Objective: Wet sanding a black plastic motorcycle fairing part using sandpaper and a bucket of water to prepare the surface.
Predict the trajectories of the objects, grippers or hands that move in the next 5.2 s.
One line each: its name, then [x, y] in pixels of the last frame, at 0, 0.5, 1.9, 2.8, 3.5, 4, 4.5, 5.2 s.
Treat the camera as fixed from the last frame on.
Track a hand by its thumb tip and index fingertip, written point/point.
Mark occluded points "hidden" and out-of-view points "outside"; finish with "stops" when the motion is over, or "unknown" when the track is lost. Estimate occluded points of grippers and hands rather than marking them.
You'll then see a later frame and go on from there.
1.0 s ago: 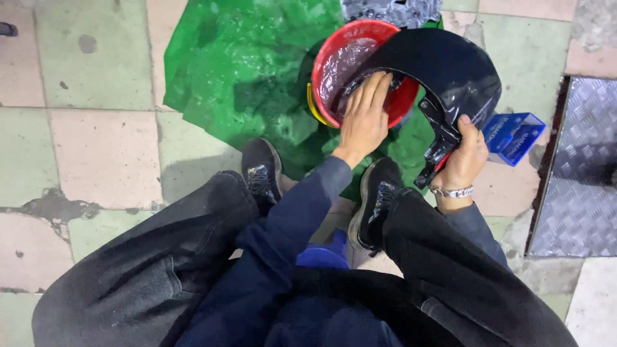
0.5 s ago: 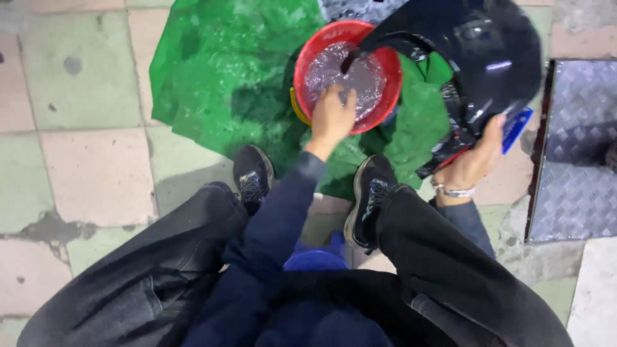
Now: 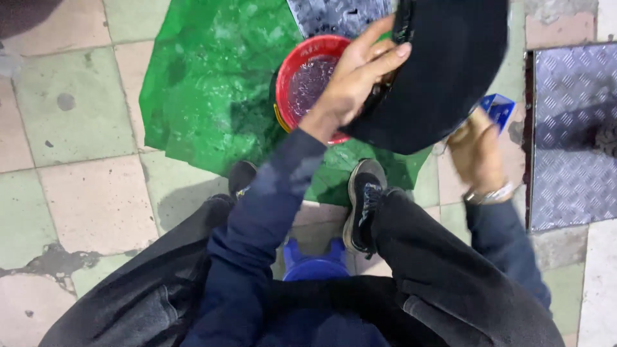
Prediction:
curved black plastic motorcycle fairing: [448, 63] [438, 108] [414, 116] [407, 135] [412, 138] [434, 126] [431, 116] [416, 103]
left hand: [404, 52]/[394, 21] [307, 75]/[313, 83] [311, 89]/[312, 88] [336, 86]/[329, 61] [310, 68]/[308, 66] [320, 79]/[330, 86] [324, 71]/[318, 48] [314, 51]/[295, 12]
right hand: [485, 126]/[451, 92] [447, 103]/[447, 86] [443, 103]/[440, 101] [421, 140]/[432, 115] [421, 148]/[432, 127] [453, 118]/[462, 121] [456, 112]/[460, 99] [438, 116]/[435, 115]

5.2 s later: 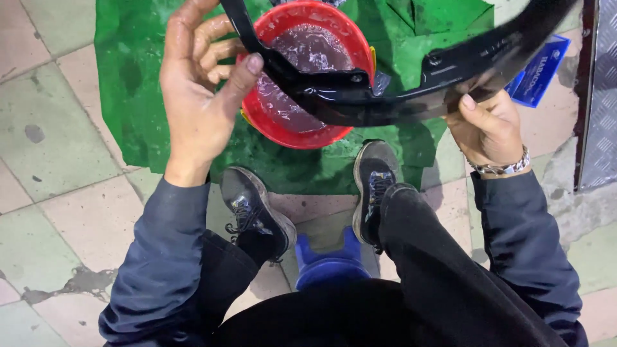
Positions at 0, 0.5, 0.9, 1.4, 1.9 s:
curved black plastic motorcycle fairing: [424, 101] [408, 110] [410, 111] [412, 123] [407, 115]
left hand: [258, 59]/[214, 2] [237, 53]/[232, 33] [223, 48]/[206, 15] [233, 51]/[201, 6] [241, 51]/[220, 23]
right hand: [461, 100]/[456, 100] [460, 111]/[449, 74] [478, 105]/[451, 74] [503, 77]/[480, 42] [498, 71]/[472, 43]

